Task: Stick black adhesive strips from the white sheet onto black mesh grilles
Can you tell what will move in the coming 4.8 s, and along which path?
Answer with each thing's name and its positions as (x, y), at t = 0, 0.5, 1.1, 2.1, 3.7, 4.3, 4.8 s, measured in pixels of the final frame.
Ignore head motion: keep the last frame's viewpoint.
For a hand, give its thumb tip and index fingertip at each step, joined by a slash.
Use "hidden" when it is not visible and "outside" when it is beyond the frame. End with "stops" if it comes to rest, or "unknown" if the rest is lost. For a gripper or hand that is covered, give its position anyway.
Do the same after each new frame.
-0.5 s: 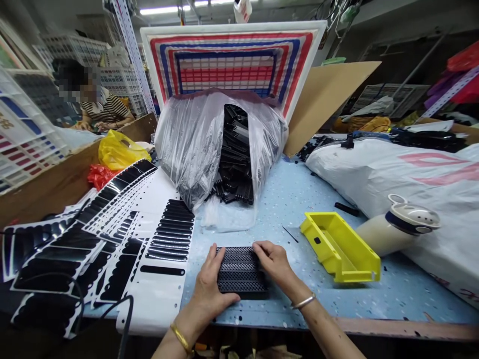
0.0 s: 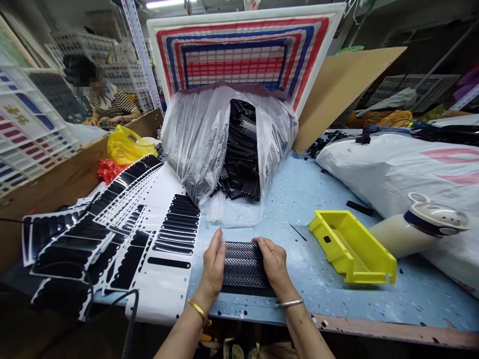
white sheet of black strips: (171, 252) (171, 254) (179, 277) (178, 273) (169, 251) stops
black adhesive strip: (169, 262) (169, 262) (172, 297) (171, 293) (233, 280) (244, 314) (244, 279)
left hand: (223, 240)/(221, 228) (140, 287)/(137, 278) (152, 344)/(152, 331) (161, 295)/(159, 310) (211, 271)/(206, 280) (229, 300)/(222, 310) (218, 288)/(219, 280)
right hand: (256, 237)/(249, 244) (240, 266)/(241, 265) (187, 298)/(186, 295) (175, 301)/(175, 292) (268, 293)/(257, 277) (265, 320)/(254, 317) (271, 286)/(264, 283)

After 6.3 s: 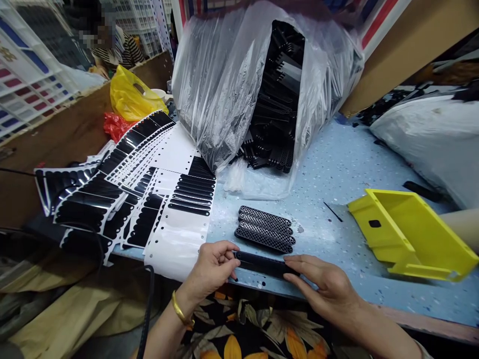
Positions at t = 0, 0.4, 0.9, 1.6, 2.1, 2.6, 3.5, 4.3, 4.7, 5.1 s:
black adhesive strip: (262, 263) (260, 263) (262, 263) (263, 264) (262, 265) (264, 265) (265, 265) (280, 267) (271, 268) (274, 269)
thin metal pick: (333, 211) (333, 211) (333, 211) (333, 211) (333, 211) (333, 211) (333, 211) (324, 224) (329, 231) (303, 284)
left hand: (240, 261)/(241, 253) (239, 259)/(241, 253) (242, 249)/(239, 254) (245, 253)/(241, 257) (246, 253)/(241, 259) (248, 255)/(240, 260) (245, 254)/(240, 260) (275, 269)/(283, 265) (266, 269)/(275, 266) (275, 272)/(275, 271)
right hand: (290, 272)/(283, 261) (291, 271)/(283, 263) (292, 269)/(284, 271) (290, 272)/(283, 269) (289, 275)/(282, 267) (291, 276)/(281, 270) (308, 280)/(303, 268) (338, 231)/(322, 226) (340, 235)/(337, 245) (320, 292)/(308, 290)

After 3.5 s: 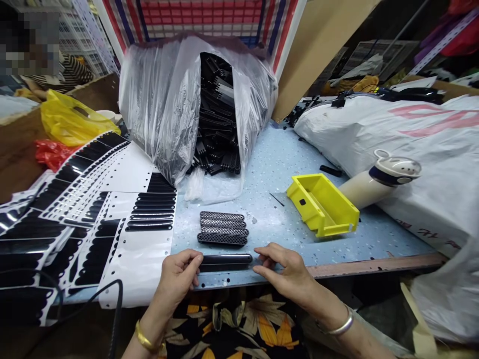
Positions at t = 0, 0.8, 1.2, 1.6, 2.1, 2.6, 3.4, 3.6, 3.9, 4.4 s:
black adhesive strip: (225, 260) (236, 258) (229, 261) (233, 261) stops
thin metal pick: (277, 199) (272, 211) (274, 216) (251, 266) (245, 261) stops
left hand: (205, 255)/(204, 263) (232, 261)/(238, 255) (226, 264)/(232, 258) (233, 264)/(234, 263) (232, 264)/(230, 269) (232, 263)/(229, 270) (232, 263)/(228, 271) (231, 263)/(228, 272) (232, 263)/(231, 268) (234, 265)/(232, 269)
right hand: (259, 262)/(255, 252) (283, 214)/(273, 213) (282, 217)/(282, 226) (266, 268)/(257, 270) (269, 270)/(245, 262) (271, 269)/(247, 260) (262, 266)/(249, 274) (256, 264)/(247, 274) (248, 262)/(247, 271) (243, 264)/(245, 273)

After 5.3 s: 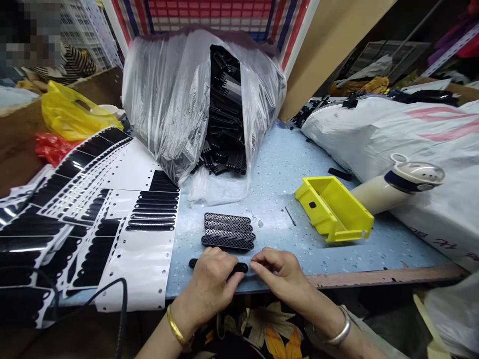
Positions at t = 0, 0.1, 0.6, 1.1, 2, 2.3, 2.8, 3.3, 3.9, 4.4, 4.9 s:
white sheet of black strips: (148, 236) (148, 236) (148, 236) (148, 236) (148, 236) (148, 236) (148, 236) (148, 236) (148, 236) (153, 238) (159, 263)
black adhesive strip: (239, 267) (238, 267) (213, 265) (216, 266) (213, 265) (212, 265) (215, 266) (213, 271) (218, 278) (230, 266) (230, 266)
left hand: (240, 271)/(238, 270) (240, 271)/(238, 271) (191, 255)/(192, 254) (195, 258)/(197, 262) (195, 258)/(197, 266) (196, 258)/(197, 266) (196, 258)/(197, 266) (195, 257)/(197, 265) (222, 257)/(203, 254) (106, 272)/(97, 291) (124, 341)/(120, 346)
right hand: (253, 262)/(254, 271) (246, 264)/(249, 275) (243, 263)/(249, 275) (243, 260)/(256, 272) (243, 257)/(257, 270) (242, 257)/(258, 269) (247, 255)/(254, 274) (238, 252)/(252, 273) (232, 256)/(242, 273) unknown

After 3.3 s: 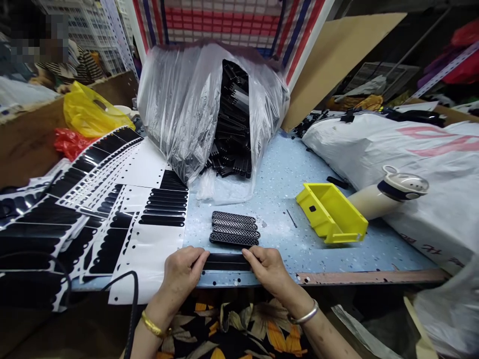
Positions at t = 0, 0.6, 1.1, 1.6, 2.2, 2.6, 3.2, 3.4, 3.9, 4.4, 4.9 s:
white sheet of black strips: (160, 232) (160, 232) (163, 233) (170, 255) (177, 267) (180, 262) (168, 236) (165, 240) (158, 248) stops
black adhesive strip: (226, 260) (229, 274) (236, 262) stops
black adhesive strip: (162, 224) (162, 224) (162, 224) (162, 224) (168, 274) (171, 267) (227, 213) (245, 223) (241, 246) (247, 253) (255, 257)
left hand: (205, 251)/(205, 259) (229, 253)/(210, 250) (121, 262)/(111, 279) (138, 326)/(132, 331) (138, 289)/(149, 289) (157, 286)/(158, 288) (133, 229)/(138, 231) (128, 232)/(133, 224) (186, 243)/(187, 240) (231, 256)/(221, 270) (228, 255)/(220, 256)
right hand: (244, 248)/(256, 268) (239, 251)/(247, 269) unknown

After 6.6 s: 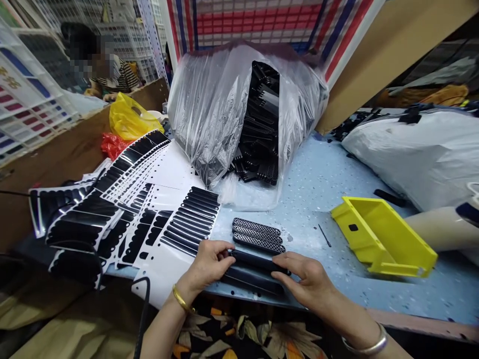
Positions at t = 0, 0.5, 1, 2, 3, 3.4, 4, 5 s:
black adhesive strip: (255, 259) (254, 260) (252, 261) (253, 261) (255, 263) (255, 263) (254, 262) (272, 266)
thin metal pick: (325, 235) (325, 235) (325, 235) (325, 235) (325, 235) (325, 235) (323, 235) (302, 273)
left hand: (233, 258)/(237, 250) (234, 258)/(237, 250) (230, 250)/(236, 253) (233, 244)/(234, 255) (239, 252)/(236, 257) (240, 252)/(237, 258) (233, 248)/(231, 247) (272, 271)/(269, 269)
right hand: (276, 269)/(269, 264) (275, 269)/(268, 266) (276, 268)/(270, 270) (277, 271)/(270, 273) (275, 273)/(269, 262) (275, 273)/(270, 263) (327, 241)/(323, 236) (311, 277)/(302, 271)

